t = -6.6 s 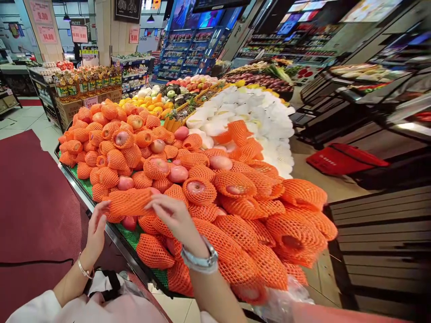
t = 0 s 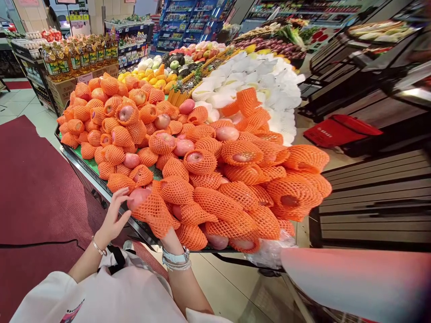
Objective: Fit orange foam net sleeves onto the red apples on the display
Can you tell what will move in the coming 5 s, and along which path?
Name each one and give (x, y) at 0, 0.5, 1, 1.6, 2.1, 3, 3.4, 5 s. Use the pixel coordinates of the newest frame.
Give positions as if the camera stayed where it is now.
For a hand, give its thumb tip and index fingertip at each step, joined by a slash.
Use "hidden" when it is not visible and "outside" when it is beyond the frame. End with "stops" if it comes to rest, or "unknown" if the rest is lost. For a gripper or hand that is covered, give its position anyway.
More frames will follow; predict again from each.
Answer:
orange foam net sleeve: hidden (150, 213) (137, 206) (138, 201) (141, 202) (142, 211) (136, 209) (161, 158)
red apple: (138, 199) (136, 201) (133, 202) (136, 201) (140, 202) (141, 211) (135, 209) (159, 157)
left hand: (132, 211)/(134, 202) (140, 205)/(134, 192) (126, 194)/(128, 188) (125, 194)/(123, 187) (126, 198)/(128, 199) (137, 212)/(138, 210) (133, 206)/(133, 206) (163, 167)/(158, 147)

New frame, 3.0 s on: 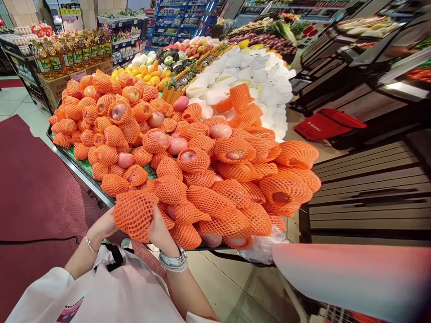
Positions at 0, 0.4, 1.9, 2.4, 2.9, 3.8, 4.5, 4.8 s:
orange foam net sleeve: (135, 214) (129, 210) (154, 158) (155, 163) (149, 161) stops
red apple: (134, 214) (128, 210) (152, 157) (154, 162) (148, 161) stops
orange foam net sleeve: (240, 96) (240, 96) (240, 96) hidden hidden (136, 176) (126, 176) (137, 178)
left hand: (130, 214)/(132, 212) (127, 207)/(127, 207) (156, 167)/(151, 147) (155, 174)/(149, 155) (148, 169)/(142, 155) (118, 177)/(119, 169) (117, 189)/(118, 175) (126, 195)/(130, 185)
right hand: (129, 219)/(135, 200) (128, 222)/(129, 206) (233, 158)/(230, 147) unknown

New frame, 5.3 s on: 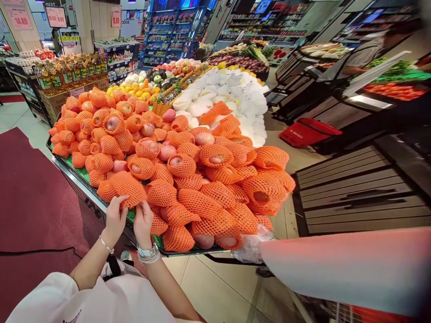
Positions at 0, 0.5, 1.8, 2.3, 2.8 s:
orange foam net sleeve: (128, 188) (134, 196) (147, 199) (153, 197) (157, 192)
left hand: (123, 203)/(129, 198) (133, 216)/(137, 213) (148, 217)/(147, 219) (162, 234)/(161, 221) (155, 231)/(161, 211)

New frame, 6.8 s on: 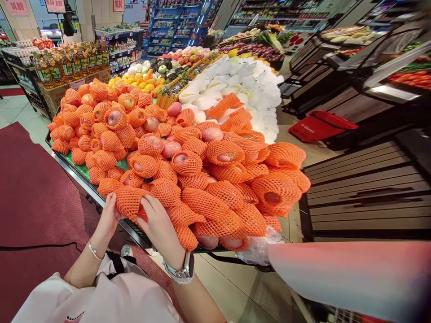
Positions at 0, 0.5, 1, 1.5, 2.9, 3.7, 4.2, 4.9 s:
orange foam net sleeve: (131, 203) (133, 206) (136, 198) (115, 180) (124, 158) stops
red apple: (129, 203) (132, 206) (134, 198) (113, 180) (124, 159) stops
orange foam net sleeve: (237, 120) (237, 120) (237, 120) (237, 120) (253, 99) (160, 203) (135, 199) (135, 198)
left hand: (117, 193)/(119, 195) (124, 202)/(120, 201) (110, 194)/(107, 191) (119, 181)/(107, 169) (126, 179)/(129, 167) (139, 195)/(133, 191) (121, 190)/(117, 190) (142, 209)/(132, 200)
right hand: (141, 212)/(133, 198) (140, 220)/(142, 193) (135, 208)/(149, 190) (147, 201)/(145, 190) (247, 90)/(248, 90) (164, 193)/(157, 197) (154, 197)/(152, 198) (140, 209)/(134, 196)

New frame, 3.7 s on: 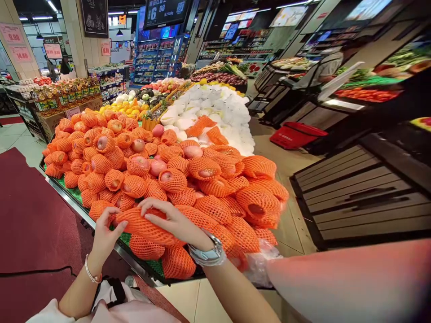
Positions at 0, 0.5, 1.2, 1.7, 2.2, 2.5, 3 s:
orange foam net sleeve: (143, 224) (122, 221) (123, 221) (121, 216) (118, 212) (113, 211) (118, 214)
left hand: (125, 217)/(121, 213) (109, 212)/(106, 212) (129, 232)/(121, 222) (120, 223)/(117, 217) (112, 226)/(115, 212) (108, 226)/(113, 222) (120, 236)/(128, 241)
right hand: (144, 214)/(140, 218) (140, 218)/(139, 219) (128, 231)/(121, 218) (127, 226)/(123, 217) (121, 228)/(120, 209) (129, 220)/(135, 229) (130, 226)/(133, 237)

